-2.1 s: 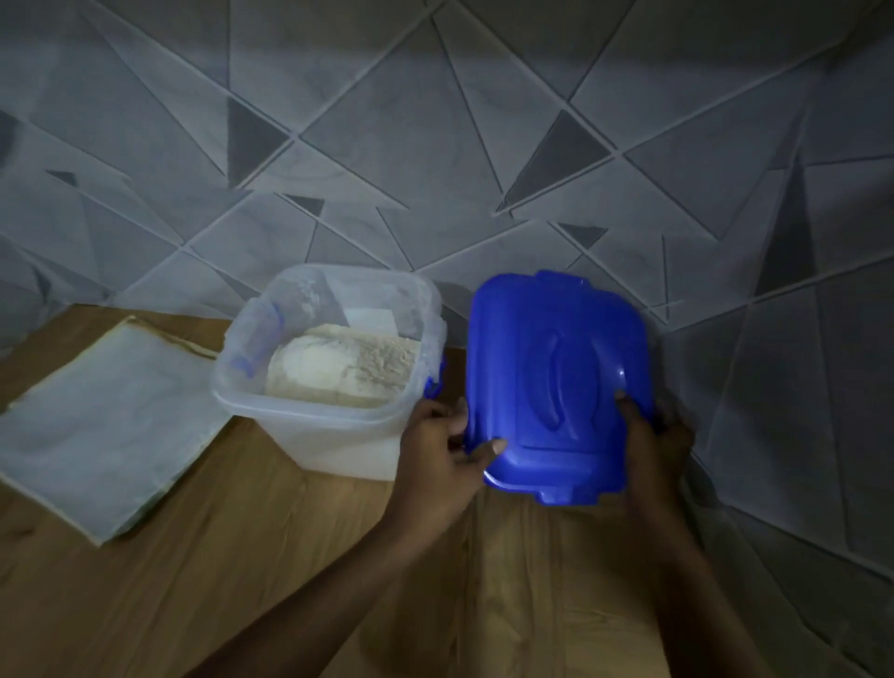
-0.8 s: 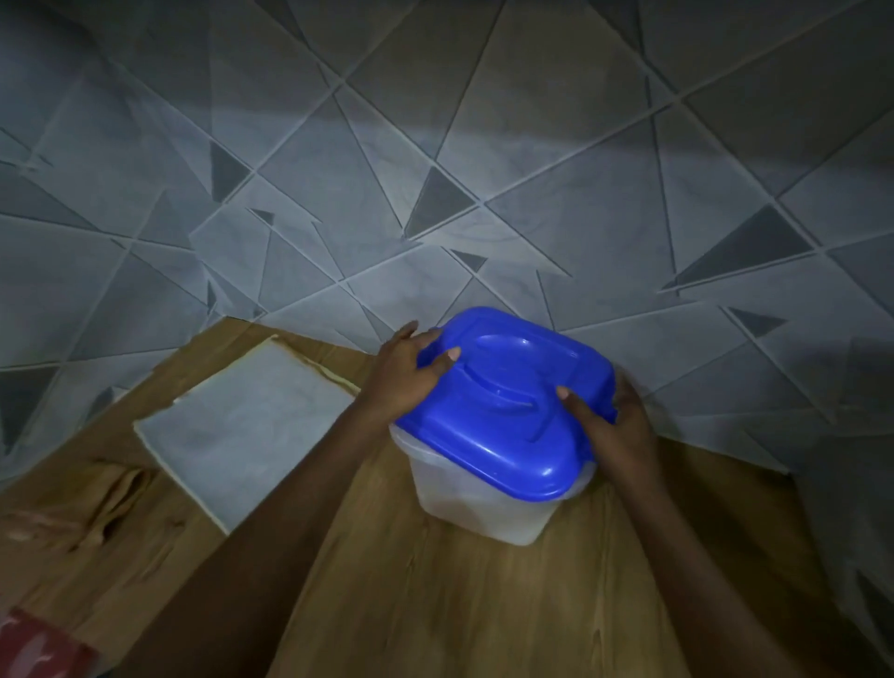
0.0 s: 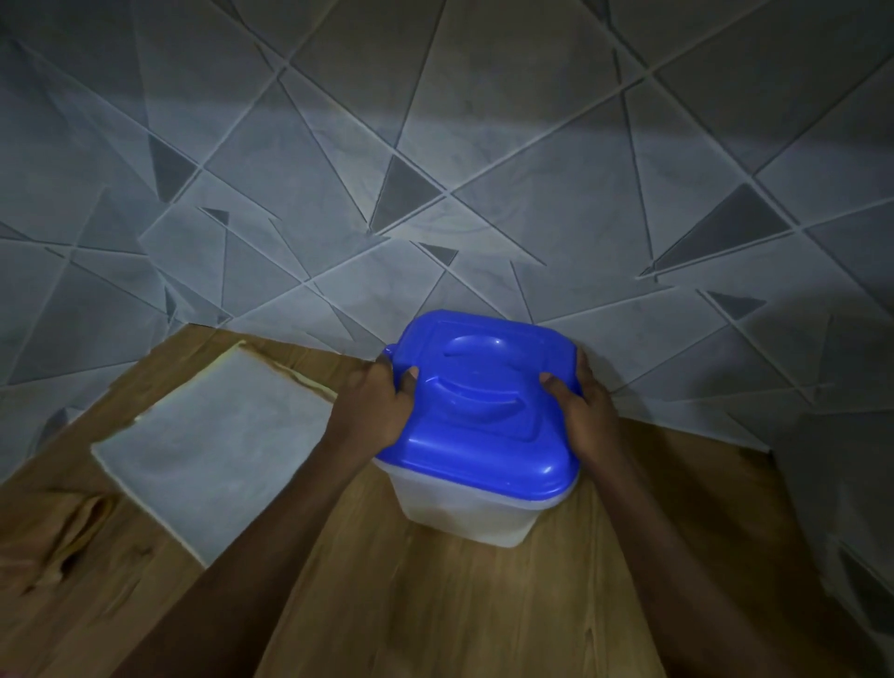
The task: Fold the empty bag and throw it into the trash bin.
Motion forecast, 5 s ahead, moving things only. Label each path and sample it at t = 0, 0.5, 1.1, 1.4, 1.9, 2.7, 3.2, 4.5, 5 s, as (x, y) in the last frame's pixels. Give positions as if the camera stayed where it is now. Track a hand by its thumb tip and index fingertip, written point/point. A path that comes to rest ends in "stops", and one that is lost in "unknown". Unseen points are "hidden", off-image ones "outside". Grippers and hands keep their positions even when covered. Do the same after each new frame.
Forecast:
blue plastic lid: (482, 396) (486, 403) (491, 405) (489, 407) (489, 400) (489, 396) (488, 399) (535, 357) (550, 355)
translucent flour container: (472, 492) (472, 492) (472, 492) (472, 492) (472, 492) (465, 499) (467, 500) (515, 448) (539, 438)
left hand: (411, 367)/(392, 372) (418, 354)/(391, 332) (417, 354)/(388, 334) (416, 356)/(388, 336) (393, 343)/(414, 363) (417, 341)/(394, 364) (419, 355)/(402, 360) (431, 380)/(423, 366) (299, 448)/(303, 436)
right hand: (540, 374)/(569, 353) (538, 378)/(542, 391) (542, 367)/(599, 392) (552, 366)/(587, 388) (551, 369)/(570, 397) (540, 370)/(583, 392) (545, 367)/(579, 390) (578, 409)/(565, 440) (381, 475)/(384, 467)

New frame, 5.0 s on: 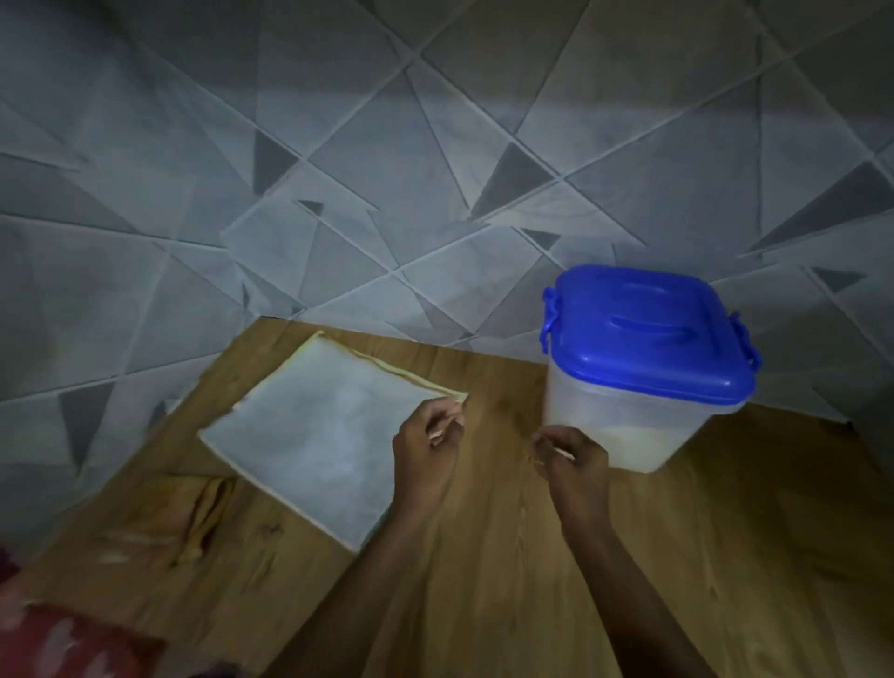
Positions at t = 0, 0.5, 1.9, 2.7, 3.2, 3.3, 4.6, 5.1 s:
empty printed plastic bag: (328, 431) (328, 431) (349, 434) (383, 438) (384, 452) (385, 454) (322, 405) (319, 456)
left hand: (458, 417)/(461, 406) (355, 453)/(355, 447) (305, 399)/(300, 409) (389, 449)/(385, 451) (364, 430)/(352, 422) (368, 436)/(357, 423) (287, 447)/(299, 421) (270, 474)/(274, 449)
right hand: (537, 441)/(534, 434) (444, 470)/(435, 469) (409, 451)/(417, 441) (418, 457)/(426, 453) (411, 452)/(438, 442) (414, 450)/(441, 435) (370, 441)/(373, 417) (361, 472)/(359, 442)

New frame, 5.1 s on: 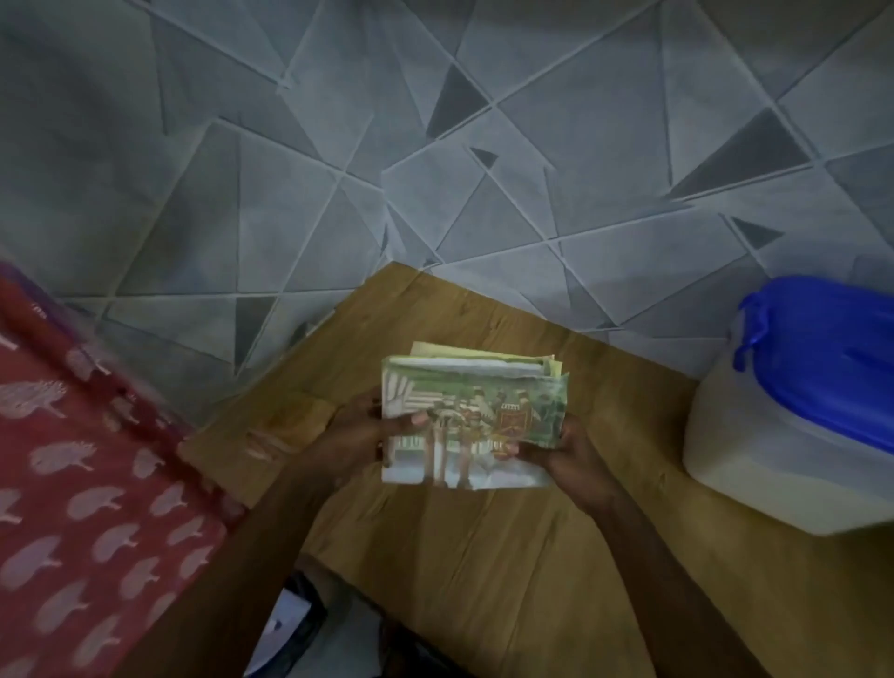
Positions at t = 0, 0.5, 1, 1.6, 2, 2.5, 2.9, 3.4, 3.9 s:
empty printed plastic bag: (472, 419) (340, 490) (159, 582) (241, 592) (257, 592) (274, 592) (266, 615) (269, 613) (225, 615)
lavender dustpan: (279, 626) (279, 626) (279, 626) (279, 626) (275, 630) (240, 641) (203, 656) (222, 625) (205, 604)
left hand: (426, 425)/(427, 400) (283, 508)/(275, 468) (66, 616)/(70, 604) (159, 672)/(157, 671) outside outside outside outside outside/(168, 674)
right hand: (507, 447)/(508, 415) (387, 483)/(382, 433) (210, 572)/(201, 540) (263, 603)/(267, 586) unknown

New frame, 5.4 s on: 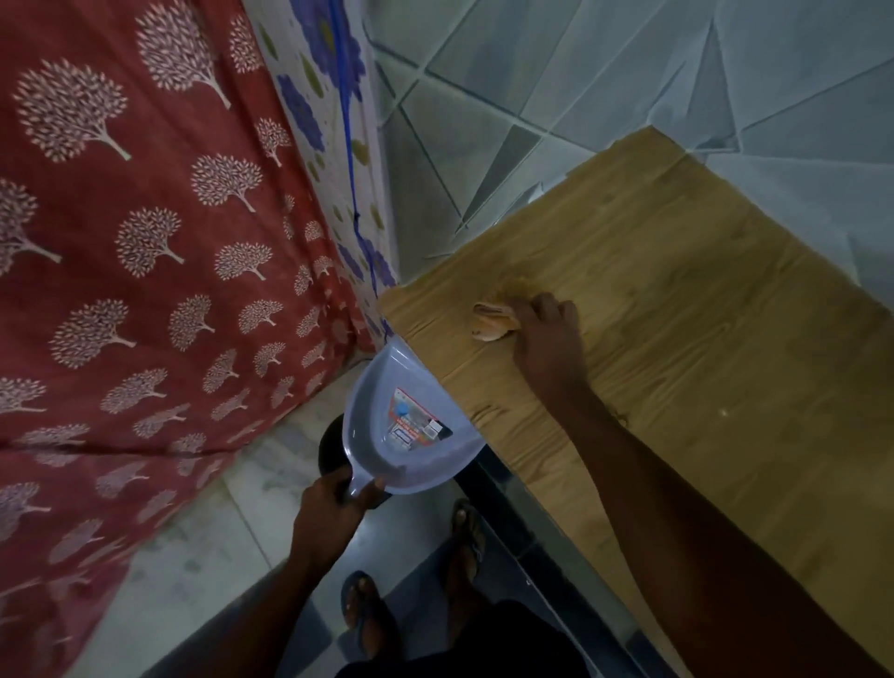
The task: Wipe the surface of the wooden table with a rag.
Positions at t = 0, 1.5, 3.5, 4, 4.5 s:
orange-brown rag: (503, 313) (446, 370) hidden hidden (503, 505)
lavender dustpan: (408, 419) (418, 419) (483, 472) (493, 488) (472, 476)
left hand: (382, 475)/(371, 491) (409, 467)/(403, 482) (483, 512)/(454, 541) (498, 528)/(462, 562) (501, 554)/(454, 591)
right hand: (527, 335)/(518, 305) (470, 391)/(446, 357) unknown

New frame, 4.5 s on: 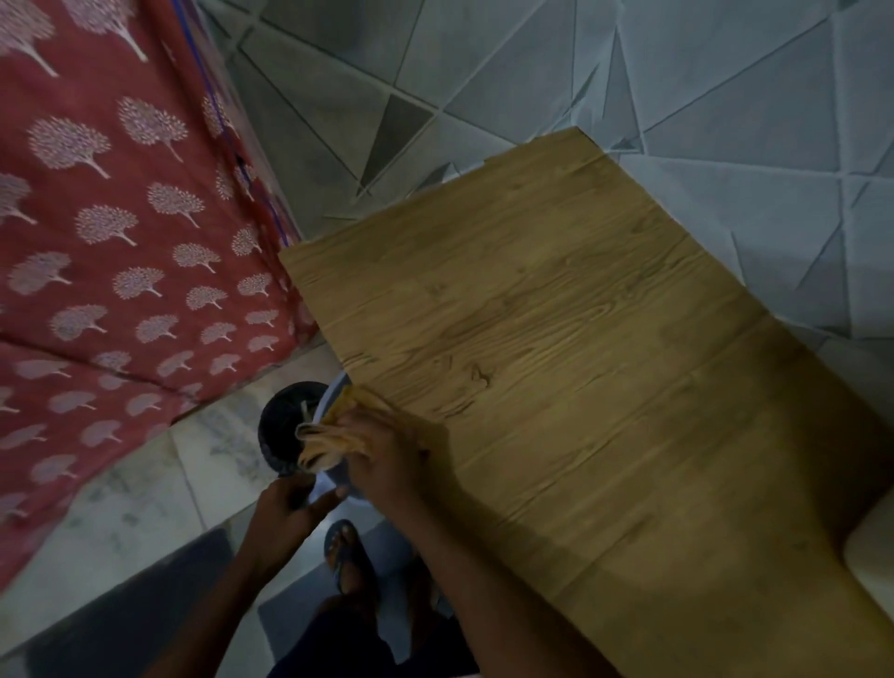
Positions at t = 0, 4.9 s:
lavender dustpan: (332, 412) (463, 641)
left hand: (346, 484)/(296, 514) outside

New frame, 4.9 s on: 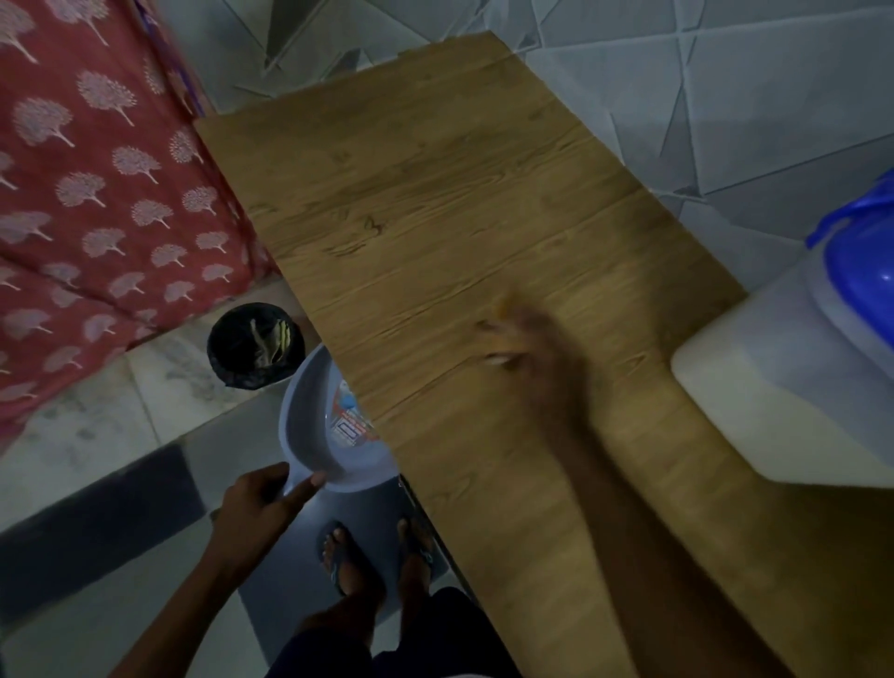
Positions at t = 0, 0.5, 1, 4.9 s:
orange-brown rag: hidden (364, 441) (610, 381) hidden
lavender dustpan: (335, 422) (324, 450) (363, 481) outside
left hand: (319, 471)/(282, 507) (325, 501)/(289, 537) (334, 543)/(303, 571) outside

